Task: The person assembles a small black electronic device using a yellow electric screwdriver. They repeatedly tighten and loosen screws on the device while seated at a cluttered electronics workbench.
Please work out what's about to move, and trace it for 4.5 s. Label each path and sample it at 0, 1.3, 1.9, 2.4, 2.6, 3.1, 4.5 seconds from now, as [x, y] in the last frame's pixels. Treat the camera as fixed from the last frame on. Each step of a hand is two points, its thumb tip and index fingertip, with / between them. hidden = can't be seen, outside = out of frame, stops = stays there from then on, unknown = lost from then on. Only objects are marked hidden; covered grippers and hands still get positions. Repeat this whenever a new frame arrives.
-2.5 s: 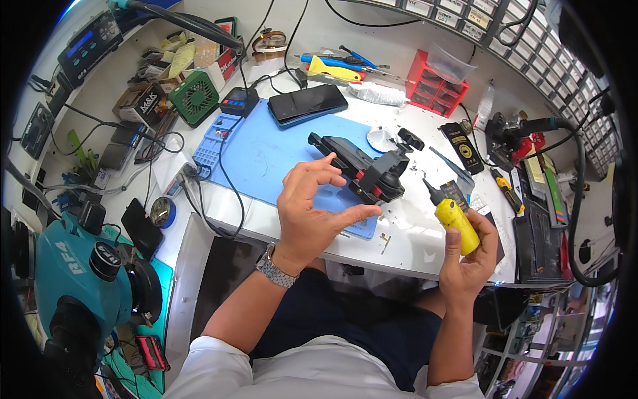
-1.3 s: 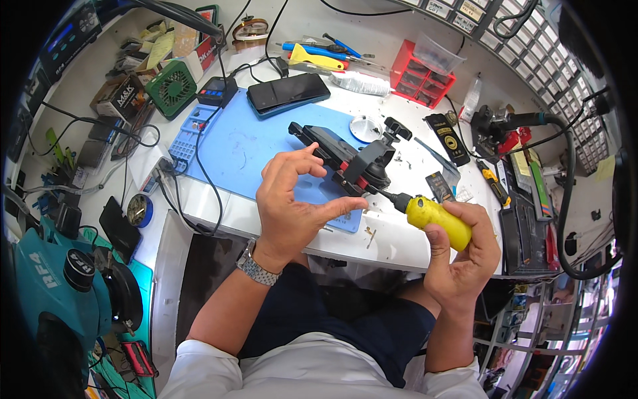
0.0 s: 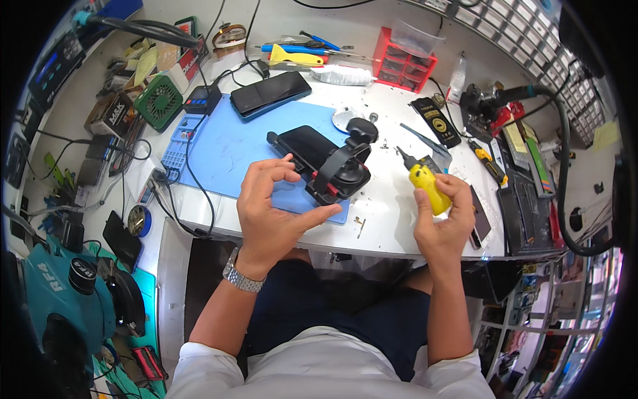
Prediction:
black and red clamp fixture holding a phone: [325, 161] [330, 177] stops
left hand: [330, 208]/[297, 180] [328, 161]/[324, 130] [326, 164]/[330, 129] [327, 165]/[335, 130] [327, 166]/[339, 131] [329, 166]/[341, 133] [337, 169]/[345, 134]
right hand: [420, 194]/[438, 186] [320, 206]/[351, 187] [322, 204]/[352, 189] stops

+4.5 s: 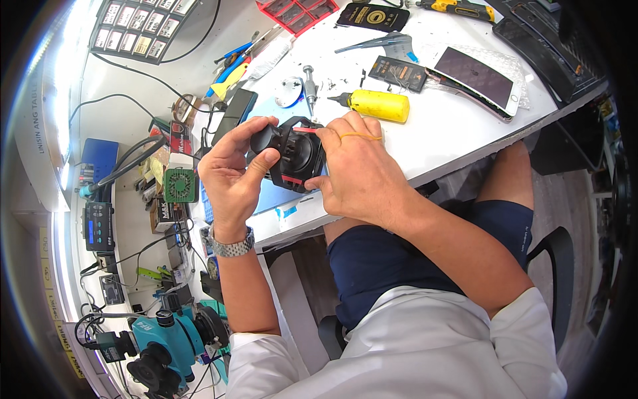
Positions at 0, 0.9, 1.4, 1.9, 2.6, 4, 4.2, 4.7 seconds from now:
yellow squeeze bottle with black nozzle: [377, 106] [377, 106] [377, 106] [377, 106] [377, 106] [395, 165] [381, 194] [368, 188]
left hand: [280, 151]/[265, 120] [250, 162]/[225, 128] [234, 181]/[221, 174] [220, 183]/[220, 175] [220, 182]/[219, 175] [236, 172]/[233, 168] [237, 172]/[234, 168] [241, 169]/[231, 166]
right hand: [313, 180]/[326, 145] [328, 172]/[328, 131] [376, 266]/[371, 260] [387, 252]/[383, 230] [387, 253]/[381, 230] [389, 169]/[382, 138] [382, 201]/[364, 176] [371, 196]/[350, 170]

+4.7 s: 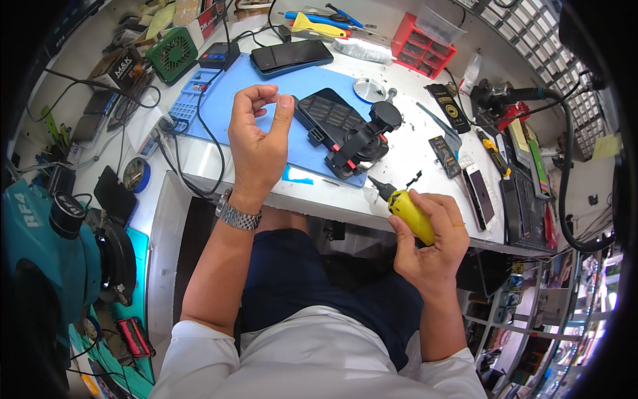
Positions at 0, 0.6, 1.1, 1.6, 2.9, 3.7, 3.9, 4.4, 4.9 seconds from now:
yellow squeeze bottle with black nozzle: [410, 213] [411, 199] [412, 198] [410, 190] [430, 172] [431, 188] stops
left hand: [287, 101]/[274, 89] [289, 101]/[274, 90] [290, 101]/[275, 90] [292, 100]/[275, 92] [288, 102]/[275, 92] [343, 178]/[329, 152] [339, 175]/[329, 156] stops
right hand: [397, 219]/[412, 193] [406, 210]/[410, 179] [409, 209]/[410, 178] [411, 206]/[408, 175] [423, 172]/[438, 162] [383, 136]/[367, 99] [386, 133]/[376, 105] [385, 131]/[377, 104] [370, 128]/[383, 99]

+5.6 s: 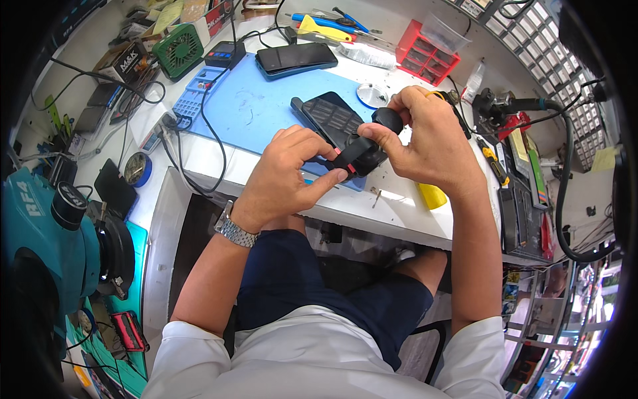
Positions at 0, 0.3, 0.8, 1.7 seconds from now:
yellow squeeze bottle with black nozzle: [431, 194] [431, 194] [431, 194] [443, 185]
black and red clamp fixture holding a phone: [346, 137] [346, 137] [346, 137] [359, 122]
left hand: [339, 177]/[329, 160] [340, 178]/[330, 159] [339, 177]/[329, 161] [363, 147]/[346, 140]
right hand: [362, 134]/[397, 116] [356, 131]/[400, 117] [395, 137]/[425, 127] [424, 189]/[440, 172]

